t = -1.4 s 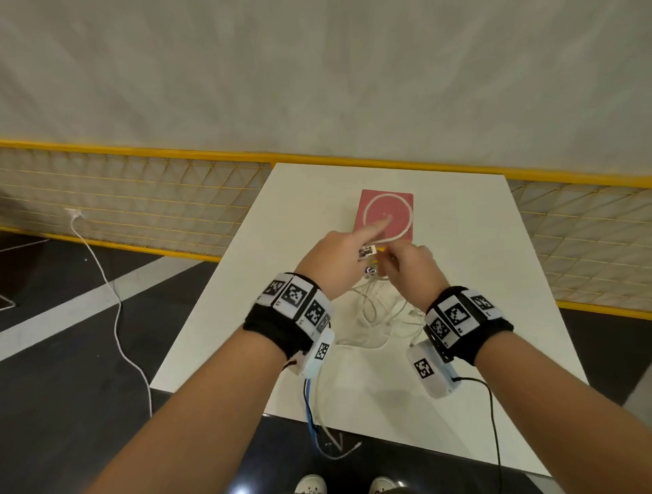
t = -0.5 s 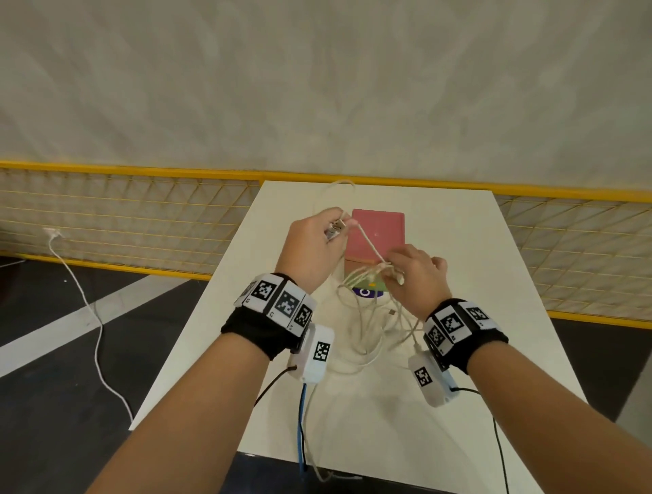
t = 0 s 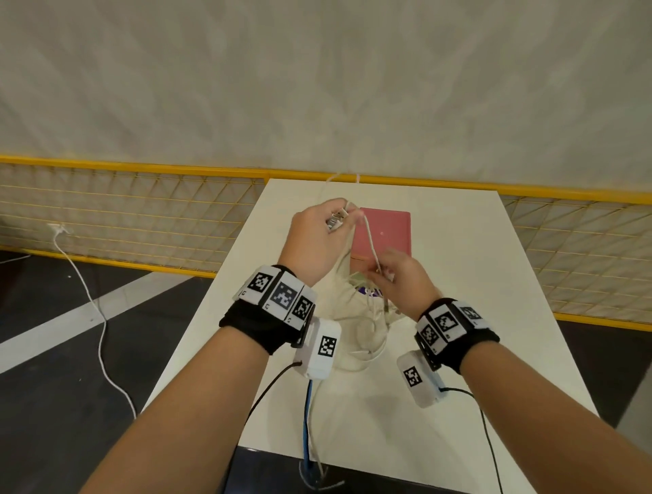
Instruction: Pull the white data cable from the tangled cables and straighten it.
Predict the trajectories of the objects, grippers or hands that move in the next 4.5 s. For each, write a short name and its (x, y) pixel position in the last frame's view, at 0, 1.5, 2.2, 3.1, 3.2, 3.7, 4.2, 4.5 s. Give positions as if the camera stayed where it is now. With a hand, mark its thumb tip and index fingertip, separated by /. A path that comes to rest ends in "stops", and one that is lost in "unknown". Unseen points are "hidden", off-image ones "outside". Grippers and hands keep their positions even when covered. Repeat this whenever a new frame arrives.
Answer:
tangle of white cables: (367, 306) (373, 312) (383, 315) (373, 310) (372, 311) (389, 312) (373, 292) (361, 298)
bundle of blue, black and white cables: (309, 405) (298, 418) (302, 418) (304, 411) (304, 410) (308, 422) (299, 403) (296, 397)
left hand: (356, 210)/(360, 223) (376, 270)/(376, 269) (397, 290)/(390, 284) (383, 263)/(369, 270) (383, 258)/(368, 271) (401, 275)/(397, 281) (317, 224)/(311, 243) (349, 239)/(345, 256)
right hand: (367, 274)/(364, 272) (392, 270)/(399, 270) (403, 283)/(410, 276) (381, 280)/(376, 273) (384, 281)/(374, 279) (402, 260)/(400, 270) (416, 268)/(414, 253) (409, 264)/(405, 255)

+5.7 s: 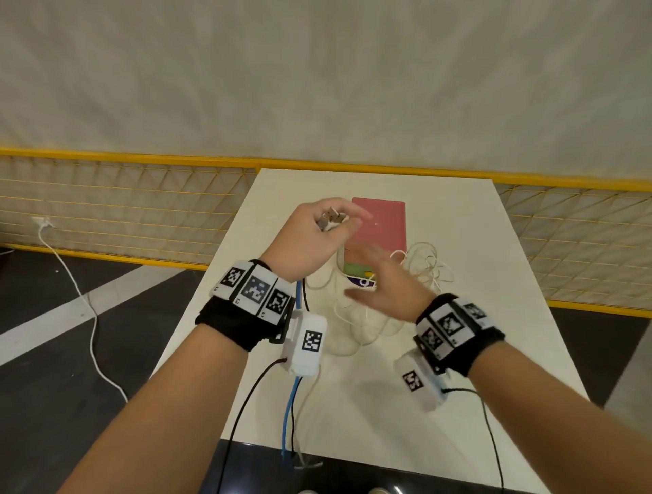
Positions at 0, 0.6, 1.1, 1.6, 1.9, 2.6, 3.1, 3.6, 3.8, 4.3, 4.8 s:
tangle of white cables: (420, 269) (396, 312) (386, 300) (387, 300) (380, 302) (386, 304) (375, 294) (374, 299) (376, 298) (387, 303) (383, 299)
bundle of blue, black and white cables: (295, 392) (282, 398) (284, 395) (281, 393) (287, 396) (286, 400) (283, 396) (290, 403) (290, 398) (291, 400) (297, 403)
white data cable: hidden (354, 219) (363, 225) (343, 198) hidden hidden hidden hidden hidden hidden hidden
left hand: (357, 217)/(368, 217) (329, 214)/(322, 245) (357, 218)/(345, 239) (304, 185)/(308, 177) (362, 265)/(379, 253) (365, 253)/(372, 256) (341, 232)/(343, 235) (359, 233)/(363, 233) (354, 220)/(360, 224) (384, 283)/(383, 272) (368, 269)/(370, 266)
right hand: (343, 288)/(344, 243) (360, 228)/(362, 234) (371, 235)/(375, 249) (386, 278)/(385, 260) (379, 282)/(392, 278) (388, 268)/(382, 273) (390, 255)/(384, 251) (394, 283)/(385, 285) (381, 279)/(378, 280) (388, 283)/(388, 247) (397, 271)/(390, 263)

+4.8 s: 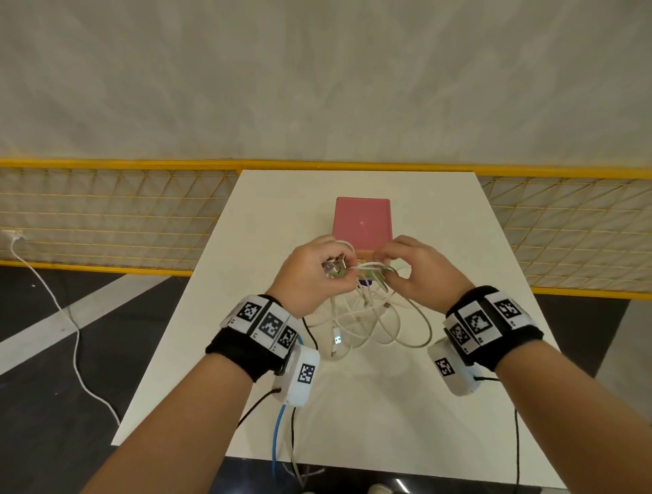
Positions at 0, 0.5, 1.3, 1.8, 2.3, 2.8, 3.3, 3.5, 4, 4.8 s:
tangle of white cables: (371, 304) (356, 284) (357, 298) (354, 291) (356, 303) (367, 290) (370, 297) (371, 296) (376, 307) (367, 295)
bundle of blue, black and white cables: (287, 418) (283, 399) (275, 396) (274, 393) (279, 399) (272, 407) (281, 423) stops
left hand: (355, 273)/(356, 270) (345, 239)/(345, 239) (347, 258)/(334, 272) (320, 241)/(321, 237) (340, 233)/(341, 238) (325, 239)/(329, 221) (374, 260)/(364, 263) (382, 285)/(376, 271) (361, 293)/(361, 292) (357, 257)/(349, 250)
right hand: (385, 272)/(377, 265) (364, 248)/(358, 214) (368, 262)/(370, 266) (405, 267)/(379, 270) (349, 285)/(338, 273) (381, 272)/(367, 245) (377, 268)/(366, 246) (377, 269)/(366, 240) (392, 266)/(384, 260) (369, 261)/(365, 255)

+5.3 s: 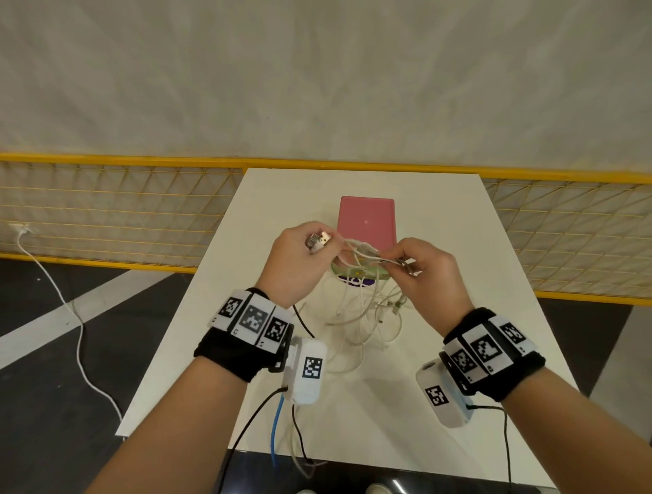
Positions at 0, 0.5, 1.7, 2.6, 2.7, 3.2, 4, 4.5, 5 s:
tangle of white cables: (369, 293) (368, 299) (374, 304) (370, 301) (370, 299) (374, 312) (374, 312) (374, 316) (380, 316)
bundle of blue, black and white cables: (286, 413) (285, 408) (288, 408) (277, 401) (274, 397) (273, 391) (269, 424) (272, 426) (261, 418)
white data cable: hidden hidden hidden hidden hidden (340, 247) (330, 212) (340, 232) (352, 215)
left hand: (337, 234)/(343, 238) (345, 243)/(347, 245) (341, 230)/(339, 233) (338, 236)/(318, 251) (330, 234)/(316, 253) (309, 207)/(310, 205) (337, 228)/(327, 258) (356, 242)/(349, 250) (306, 209)/(264, 159)
right hand: (385, 265)/(383, 263) (381, 272)/(379, 274) (372, 260)/(367, 263) (418, 230)/(414, 227) (416, 234)/(416, 230) (420, 255)/(417, 225) (326, 213)/(335, 232) (341, 236)/(345, 249) (380, 222)/(372, 234)

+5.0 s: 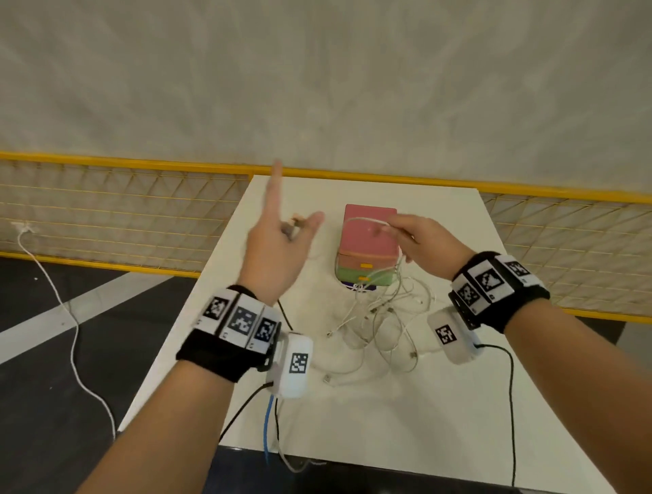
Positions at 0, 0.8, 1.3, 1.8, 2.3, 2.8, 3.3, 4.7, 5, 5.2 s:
bundle of blue, black and white cables: (272, 407) (280, 406) (273, 346) (301, 351) (300, 345) (274, 356) (295, 346) (309, 409) (293, 386) (294, 425)
white data cable: (362, 219) (377, 214) (374, 447) hidden hidden hidden hidden hidden hidden hidden
white data cable: hidden hidden hidden hidden hidden hidden hidden (358, 245) (327, 233) (343, 247)
left hand: (320, 211)/(282, 163) (325, 206)/(324, 237) (323, 243)/(335, 244) (331, 226)/(326, 268) (313, 228)/(314, 264) (304, 260)/(292, 276) (317, 263)/(318, 260) (365, 244)/(371, 257) (266, 216)/(274, 221) (347, 243)/(347, 225)
right hand: (387, 227)/(378, 239) (386, 224)/(406, 164) (359, 403)/(408, 394) (309, 372)/(309, 382) (295, 356)/(298, 369) (371, 360)/(348, 354) (350, 311)/(342, 308) (367, 237)/(359, 245) (382, 249)/(377, 267) (357, 248)/(354, 261)

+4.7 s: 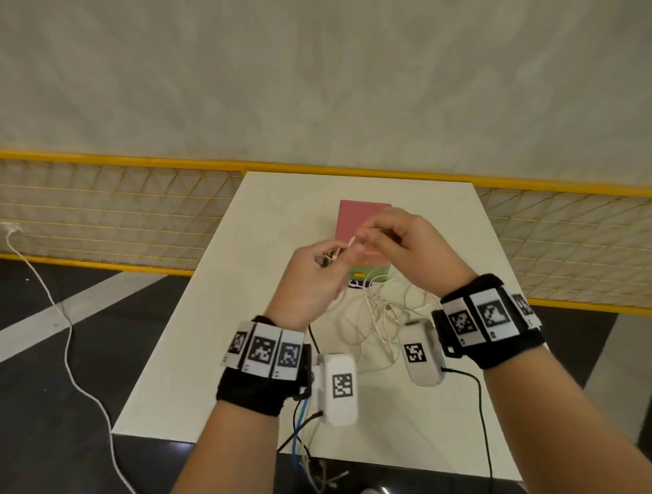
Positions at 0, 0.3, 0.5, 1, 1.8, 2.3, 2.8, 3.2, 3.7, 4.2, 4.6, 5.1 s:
tangle of white cables: (385, 311) (387, 315) (385, 316) (385, 320) (360, 365) (360, 365) (360, 365) (360, 365) (360, 365) (386, 329) (389, 333) (379, 341)
bundle of blue, black and white cables: (304, 409) (287, 387) (288, 426) (279, 435) (273, 410) (279, 366) (291, 358) (296, 369) (314, 374) (305, 335) (278, 330) (285, 356)
white data cable: (351, 241) (320, 230) (336, 244) (329, 239) (338, 215) (366, 434) hidden hidden hidden hidden hidden hidden
white data cable: hidden hidden hidden hidden hidden hidden hidden (380, 392) (367, 299) (339, 291) (338, 267) (334, 244)
left hand: (359, 241)/(364, 254) (257, 213)/(265, 218) (340, 239)/(340, 221) (337, 242)/(333, 237) (296, 235)/(226, 180) (319, 246)/(334, 264) (298, 225)/(294, 272) (324, 252)/(308, 291) (339, 265)/(344, 271) (270, 234)/(279, 255) (263, 225)/(260, 242) (269, 221)/(276, 248)
right hand: (360, 233)/(353, 242) (377, 246)/(371, 263) (351, 244)/(348, 258) (347, 236)/(344, 250) (388, 253)/(378, 256) (354, 315)/(353, 318) (308, 394)/(309, 387) (391, 393)/(385, 381) (372, 309)/(369, 318) (387, 314)/(379, 325) (411, 268)/(403, 275) (404, 257)/(393, 264)

